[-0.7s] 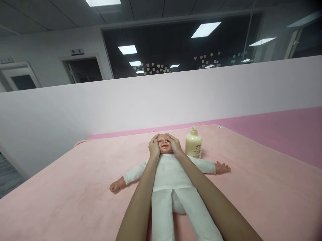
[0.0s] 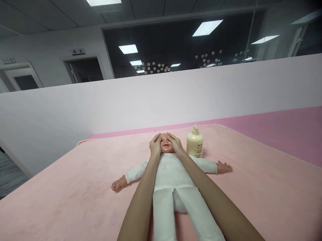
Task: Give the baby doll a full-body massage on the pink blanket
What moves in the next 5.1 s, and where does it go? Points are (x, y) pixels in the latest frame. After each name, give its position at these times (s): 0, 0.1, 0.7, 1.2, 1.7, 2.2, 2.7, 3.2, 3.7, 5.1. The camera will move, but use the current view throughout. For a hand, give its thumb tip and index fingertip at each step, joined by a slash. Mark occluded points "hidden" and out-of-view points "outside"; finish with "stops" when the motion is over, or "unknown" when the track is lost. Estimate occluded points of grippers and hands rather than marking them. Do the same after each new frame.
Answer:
left hand: (161, 138)/(161, 134) (160, 138)/(161, 134) (162, 138)/(161, 134) (162, 138)/(161, 133) (161, 137)/(161, 134) (160, 139)/(161, 134) (159, 138)/(161, 134) (158, 140)/(161, 134) (160, 138)/(161, 134) (152, 174)/(158, 168)
right hand: (168, 136)/(166, 133) (169, 137)/(166, 133) (168, 137)/(166, 133) (168, 137)/(167, 133) (170, 137)/(167, 133) (170, 137)/(168, 133) (171, 138)/(167, 133) (170, 138)/(167, 133) (170, 138)/(167, 133) (188, 168)/(181, 161)

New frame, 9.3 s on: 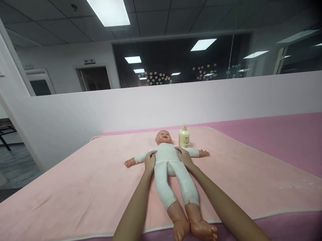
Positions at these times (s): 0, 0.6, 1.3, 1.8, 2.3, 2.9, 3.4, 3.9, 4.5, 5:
left hand: (153, 155)/(157, 151) (153, 155)/(157, 152) (153, 155)/(157, 151) (153, 155)/(157, 152) (153, 155)/(157, 151) (153, 155)/(156, 152) (152, 155)/(154, 157) (152, 155)/(154, 158) (152, 155)/(151, 159) (152, 155)/(152, 159)

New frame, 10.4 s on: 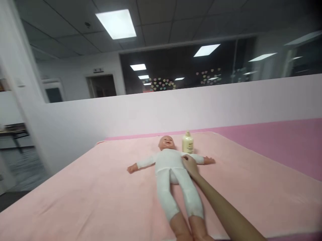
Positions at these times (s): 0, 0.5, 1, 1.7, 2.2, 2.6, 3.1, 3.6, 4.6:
baby doll in white onesie: (169, 164) (169, 164) (169, 164) (174, 164) stops
right hand: (188, 159)/(186, 160) (189, 158)/(186, 158) (189, 158)/(186, 158) (189, 158)/(186, 158) (192, 158)/(188, 159) (199, 140)/(195, 137) (195, 135)/(188, 128) (194, 138)/(187, 130) (181, 156)/(179, 151)

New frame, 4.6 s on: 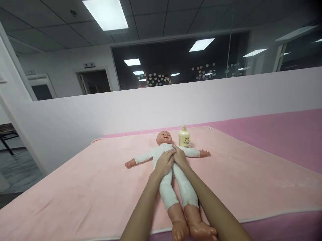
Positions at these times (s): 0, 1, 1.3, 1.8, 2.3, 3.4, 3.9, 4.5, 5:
left hand: (173, 157)/(179, 152) (168, 158)/(174, 153) (159, 154)/(157, 148) (165, 163)/(172, 159) (165, 153)/(165, 148) (145, 161)/(140, 154) unknown
right hand: (173, 150)/(171, 146) (179, 149)/(174, 147) (167, 157)/(159, 158) (175, 149)/(175, 150) (168, 150)/(169, 158) (185, 151)/(188, 148) (204, 147)/(210, 146) (179, 153)/(173, 141) (189, 147)/(200, 145)

